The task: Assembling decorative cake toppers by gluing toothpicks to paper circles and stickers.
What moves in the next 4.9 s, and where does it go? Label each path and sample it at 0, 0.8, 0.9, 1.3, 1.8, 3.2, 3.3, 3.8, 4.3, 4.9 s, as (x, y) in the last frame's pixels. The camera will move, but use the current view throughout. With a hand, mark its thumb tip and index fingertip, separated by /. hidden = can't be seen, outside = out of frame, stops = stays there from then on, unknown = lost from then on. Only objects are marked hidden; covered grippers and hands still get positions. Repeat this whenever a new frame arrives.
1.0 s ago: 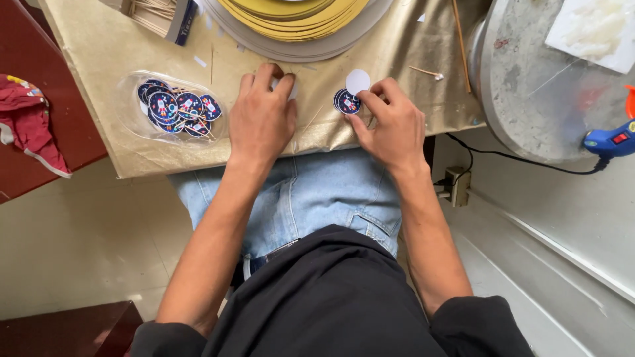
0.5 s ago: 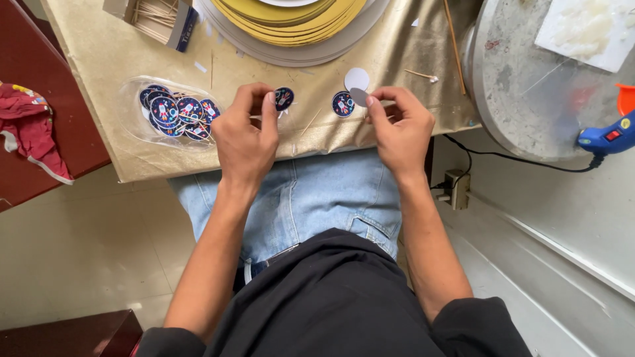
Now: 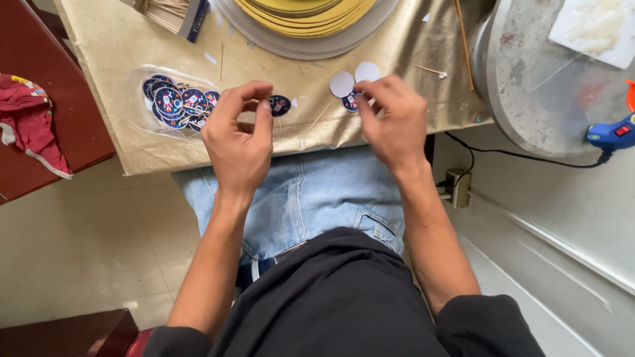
round rocket-print paper circle with white back: (279, 105) (286, 119) (286, 119) (286, 119) (286, 119) (286, 119) (286, 119) (286, 119) (286, 119) (281, 117)
wooden toothpick: hidden hidden hidden hidden hidden (326, 128) (325, 132) (305, 90) (306, 100) (306, 100)
wooden toothpick: hidden hidden hidden hidden hidden (332, 138) (335, 138) (357, 128) (362, 122) hidden
left hand: (267, 101)/(267, 83) (189, 42)/(186, 34) (149, 12)/(146, 7) (165, 8)/(172, 5) (152, 10)/(154, 7) (320, 146)/(321, 137) (314, 130)/(315, 122) (303, 98)/(298, 96) (292, 98)/(289, 93) (280, 127)/(268, 107)
right hand: (360, 94)/(361, 81) (359, 123)/(364, 114) (356, 128)/(360, 120) (358, 130)/(362, 125) (364, 134)/(368, 126) (334, 155)/(337, 140) (342, 141)/(344, 129) (360, 127)/(363, 113) (364, 124)/(362, 113) (335, 113)/(336, 105)

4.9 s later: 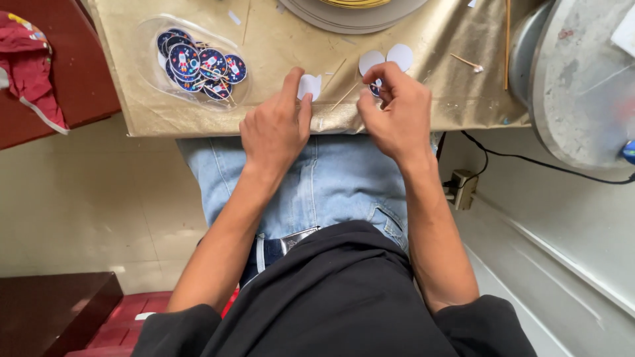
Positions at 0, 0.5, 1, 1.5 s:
round rocket-print paper circle with white back: (309, 87) (294, 95) (301, 110) (341, 98)
left hand: (306, 97)/(298, 74) (290, 111)/(287, 83) (265, 137)/(264, 119) (309, 114)/(306, 106)
right hand: (367, 91)/(370, 83) (308, 118)/(316, 89) (302, 127)/(302, 118) (352, 96)/(352, 95)

